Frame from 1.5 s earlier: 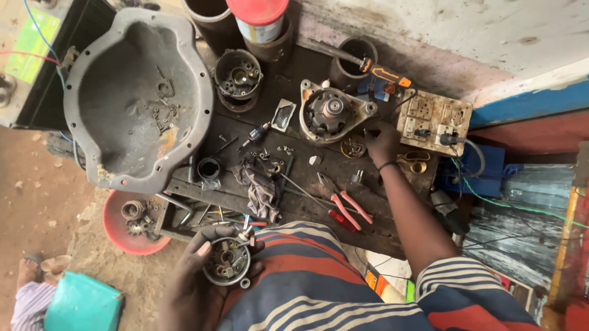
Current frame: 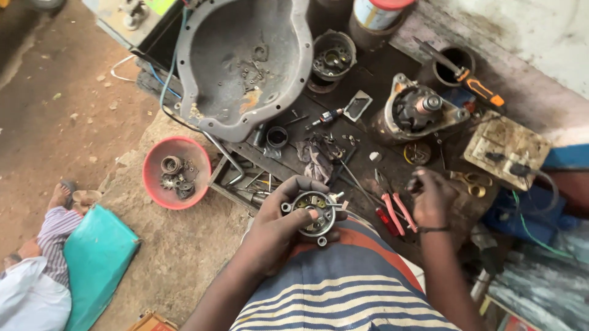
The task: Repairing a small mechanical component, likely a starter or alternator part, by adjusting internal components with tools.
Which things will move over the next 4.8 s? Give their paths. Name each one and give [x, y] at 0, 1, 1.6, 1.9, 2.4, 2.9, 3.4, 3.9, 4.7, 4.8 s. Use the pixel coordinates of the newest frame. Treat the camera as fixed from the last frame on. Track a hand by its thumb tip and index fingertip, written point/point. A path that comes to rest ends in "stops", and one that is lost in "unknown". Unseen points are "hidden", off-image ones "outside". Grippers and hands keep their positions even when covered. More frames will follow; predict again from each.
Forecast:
round metal starter end cap with brush holder: [314, 214] [312, 236] [294, 231] [291, 228] [288, 230] [282, 235] [282, 235] [280, 233] [282, 239] [284, 239]
long red-handled screwdriver: [373, 200] [373, 200] [373, 200] [387, 196] [437, 240] outside outside outside outside outside
left hand: [316, 211]/[324, 190] [327, 221]/[332, 219] [304, 214]/[313, 212] [298, 210]/[305, 208] [301, 212]/[306, 211] [296, 217]/[300, 215] [294, 216]/[300, 215] [293, 215]/[298, 213] [281, 219]/[302, 219] [283, 221]/[303, 219]
right hand: [422, 172]/[422, 170] [336, 229]/[342, 221] [387, 185]/[373, 185] [387, 186]/[382, 184] [443, 210]/[436, 210] [425, 239]/[422, 240] [426, 242]/[420, 242] [414, 266]/[414, 257] [408, 257]/[411, 260] [405, 258]/[406, 263]

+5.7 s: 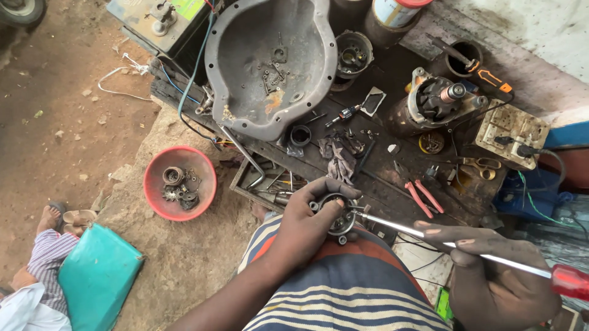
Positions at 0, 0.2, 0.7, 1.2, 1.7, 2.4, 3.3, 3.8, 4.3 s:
long red-handled screwdriver: [492, 258] [487, 261] [486, 268] [481, 271] [475, 278] [472, 262] [458, 211] [458, 218] [451, 216]
left hand: [342, 204]/[354, 197] [341, 207]/[353, 199] [338, 207]/[349, 201] [335, 209]/[351, 202] [337, 208]/[352, 203] [337, 208]/[352, 203] [336, 206]/[350, 203] [334, 208]/[349, 205] [331, 209]/[346, 206]
right hand: [461, 241]/[463, 236] [450, 247]/[448, 243] [446, 255]/[445, 248] [429, 246]/[431, 242] [415, 250]/[417, 246] [407, 240]/[410, 231] [394, 210]/[399, 194] [394, 210]/[394, 201] [389, 215]/[389, 190]

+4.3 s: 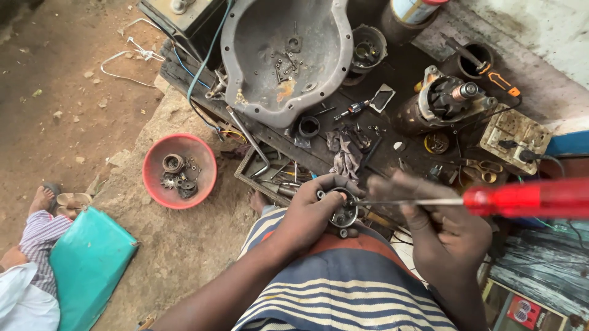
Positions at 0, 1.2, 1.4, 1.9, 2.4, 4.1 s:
long red-handled screwdriver: [469, 201] [469, 184] [470, 183] [477, 226] [474, 269] [472, 280]
left hand: [342, 195]/[358, 192] [341, 183]/[356, 193] [332, 174]/[355, 192] [344, 197]/[357, 195] [342, 192]/[357, 201] [343, 215]/[363, 203]
right hand: [406, 200]/[407, 175] [417, 203]/[452, 148] [514, 239]/[527, 158] [499, 241]/[489, 207] [464, 263]/[464, 235] [514, 292]/[465, 263]

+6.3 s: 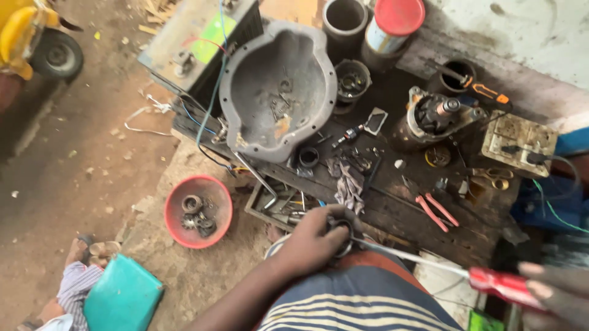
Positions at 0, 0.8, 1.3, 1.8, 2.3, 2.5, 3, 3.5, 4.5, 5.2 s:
round metal starter end cap with brush holder: [341, 236] [357, 239] [329, 233] [334, 238] [324, 241] [329, 240] [344, 229] [374, 239] [319, 226] [294, 227]
long red-handled screwdriver: hidden hidden [544, 309] [451, 170] [444, 145] [441, 146] [445, 169] [454, 202] [365, 185] [367, 243]
left hand: [344, 232]/[357, 231] [362, 248]/[365, 248] [332, 224]/[340, 219] [335, 225]/[341, 220] [321, 224]/[327, 220] [326, 222]/[331, 219] [318, 200]/[348, 213] [365, 197]/[386, 223] [342, 216]/[339, 211] [286, 200]/[295, 194]

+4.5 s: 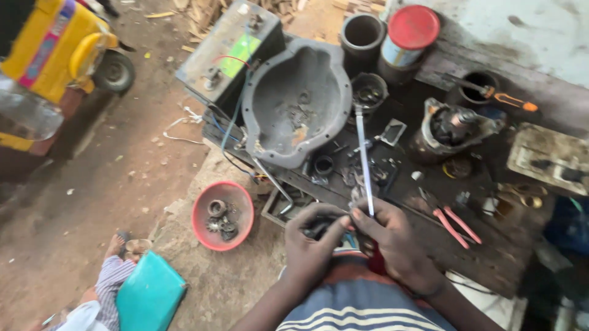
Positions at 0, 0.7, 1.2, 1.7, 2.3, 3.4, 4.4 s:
round metal starter end cap with brush holder: [322, 230] [298, 229] [301, 222] [305, 225] [296, 224] [301, 220] [330, 226]
long red-handled screwdriver: [368, 193] [370, 250] [371, 246] [378, 247] [390, 265] [367, 254] [415, 178]
left hand: [344, 221]/[342, 217] [290, 203]/[300, 198] [297, 197]/[303, 193] [304, 200]/[308, 195] [254, 207]/[295, 188] [265, 203]/[302, 186] [329, 199]/[340, 208]
right hand: [360, 213]/[352, 219] [388, 265]/[379, 276] [385, 263]/[376, 246] [387, 262]/[395, 249] [398, 278]/[402, 266] [380, 268]/[381, 257] [394, 205]/[389, 196]

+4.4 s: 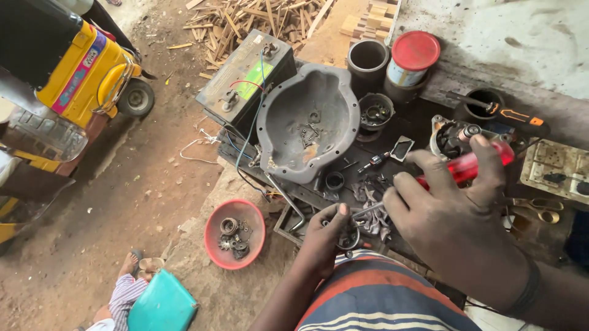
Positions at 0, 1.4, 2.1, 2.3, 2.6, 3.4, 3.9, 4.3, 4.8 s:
round metal starter end cap with brush holder: [345, 233] [351, 234] [354, 237] [355, 237] [356, 239] stops
long red-handled screwdriver: [428, 182] [414, 207] [407, 213] [416, 210] [422, 210] [410, 211] [407, 209] [414, 210] [414, 210]
left hand: [344, 206]/[355, 216] [320, 198]/[356, 211] [324, 200]/[360, 214] [327, 201]/[361, 212] [329, 202]/[363, 215] [335, 204]/[367, 216] [341, 207]/[367, 215] [337, 203]/[372, 216] [337, 203]/[368, 218]
right hand: [408, 208]/[403, 199] [371, 218]/[366, 199] [366, 226]/[365, 212] [370, 220]/[359, 209] [372, 219]/[364, 209] [365, 224]/[363, 217] [365, 226]/[354, 214] [363, 225]/[358, 217] [360, 230]/[358, 214]

